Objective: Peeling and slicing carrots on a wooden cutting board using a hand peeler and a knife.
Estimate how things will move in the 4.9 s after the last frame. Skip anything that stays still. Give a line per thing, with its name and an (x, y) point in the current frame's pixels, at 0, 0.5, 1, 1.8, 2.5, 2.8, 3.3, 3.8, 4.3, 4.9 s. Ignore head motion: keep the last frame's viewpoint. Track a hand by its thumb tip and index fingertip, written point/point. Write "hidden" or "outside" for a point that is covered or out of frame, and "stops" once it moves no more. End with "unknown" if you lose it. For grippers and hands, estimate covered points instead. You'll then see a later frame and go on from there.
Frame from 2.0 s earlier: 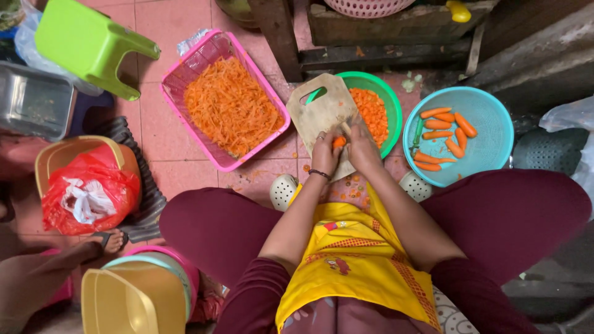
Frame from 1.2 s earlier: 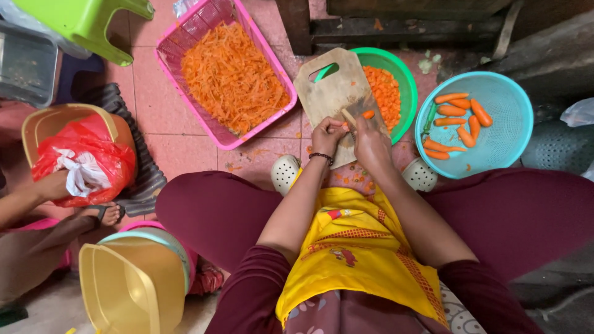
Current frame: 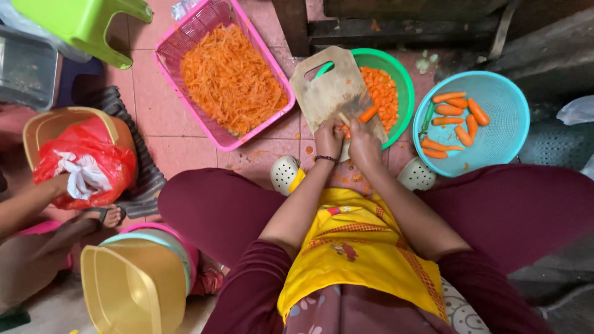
knife with wooden handle: (344, 120) (345, 122) (366, 113) (356, 116) (346, 119) (347, 115) (346, 117) (367, 116) (386, 109) (356, 110)
short carrot piece: (344, 130) (346, 133) (354, 123) (347, 127) (347, 129) (346, 127) (348, 130) (352, 128) (346, 126) (339, 124)
left hand: (346, 132)/(341, 126) (345, 131)/(342, 130) (348, 133)/(352, 128) (346, 135)/(343, 125) (348, 133)/(343, 124) (346, 133)/(342, 129) (345, 134)/(343, 131) (350, 133)/(346, 130) (366, 128)/(362, 122) (339, 126)/(340, 118)
right hand: (354, 138)/(351, 116) (354, 138)/(351, 119) (372, 125)/(376, 109) (362, 129)/(363, 123) (356, 134)/(355, 119) (357, 129)/(357, 117) (359, 135)/(356, 117) (373, 129)/(373, 120) (387, 120)/(395, 109) (361, 122)/(365, 113)

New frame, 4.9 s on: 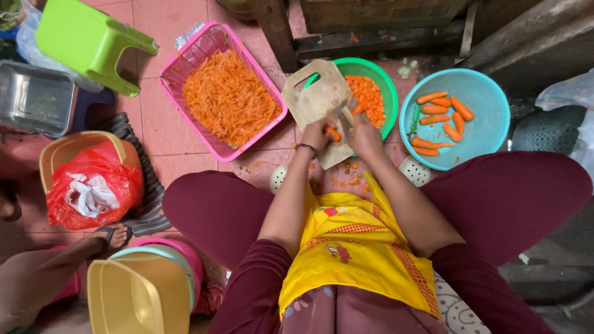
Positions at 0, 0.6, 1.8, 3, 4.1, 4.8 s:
knife with wooden handle: (346, 119) (328, 128) (351, 115) (334, 121) (336, 130) (334, 117)
longer carrot piece: (358, 109) (358, 109) (358, 109) (358, 109) (321, 92) (333, 129)
left hand: (333, 136)/(334, 129) (333, 136)/(326, 135) (331, 140)/(328, 131) (332, 135)/(329, 135) (319, 93)/(317, 86) (331, 129)/(327, 123)
right hand: (352, 130)/(355, 121) (344, 140)/(338, 129) (359, 130)/(361, 123) (345, 137)/(344, 124) (343, 140)/(339, 132) (342, 130)/(343, 119)

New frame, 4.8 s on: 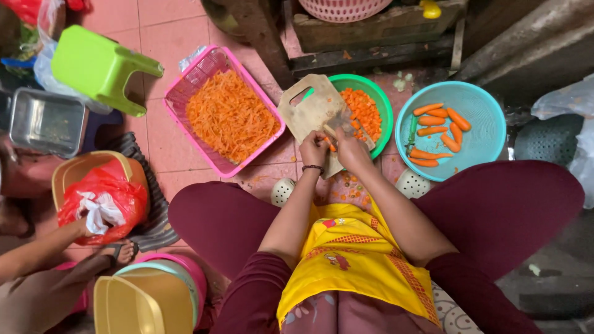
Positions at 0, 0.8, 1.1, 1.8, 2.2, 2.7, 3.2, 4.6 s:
knife with wooden handle: (330, 132) (335, 129) (330, 133) (334, 134) (330, 135) (340, 130) (336, 129) (353, 113)
longer carrot piece: (329, 143) (326, 143) (330, 144) (333, 148) (333, 146) (334, 150) (334, 143) (344, 129)
left hand: (329, 143)/(325, 138) (332, 145)/(324, 140) (329, 143)/(324, 139) (327, 146)/(325, 143) (330, 142)/(328, 141) (331, 146)/(336, 144) (333, 149)/(330, 143) (343, 136)/(337, 133)
right hand: (339, 144)/(339, 133) (343, 142)/(345, 135) (342, 149)/(340, 134) (341, 148)/(344, 138) (340, 148)/(338, 142) (346, 144)/(347, 135) (345, 144)/(346, 137) (358, 127)/(361, 119)

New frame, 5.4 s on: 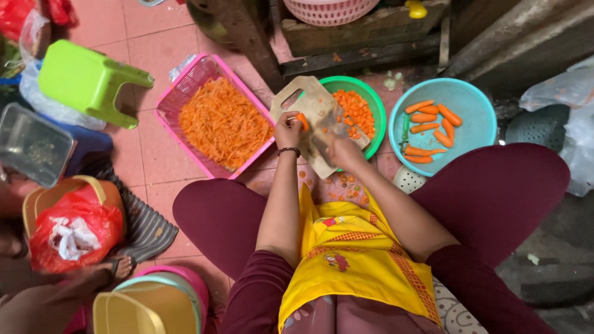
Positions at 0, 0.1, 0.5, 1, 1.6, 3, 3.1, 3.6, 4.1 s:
knife with wooden handle: (323, 137) (313, 146) (318, 125) (313, 133) (328, 127) (312, 139) (314, 136) (341, 112) (359, 81)
longer carrot piece: (303, 122) (300, 127) (316, 139) (315, 141) (314, 143) (313, 146) (313, 147) hidden hidden
left hand: (297, 125)/(298, 114) (295, 129)/(295, 120) (312, 139)/(312, 136) (316, 143)/(313, 139) (311, 145)/(312, 141) (314, 147)/(311, 147) (310, 147)/(309, 145) (298, 153)/(273, 131) (324, 127)/(322, 110)
right hand: (329, 151)/(331, 143) (320, 157)/(321, 149) (325, 138)/(326, 128) (322, 147)/(323, 136) (332, 139)/(336, 130) (322, 150)/(319, 142) (323, 148)/(323, 140) (348, 122)/(348, 116) (362, 96)/(368, 86)

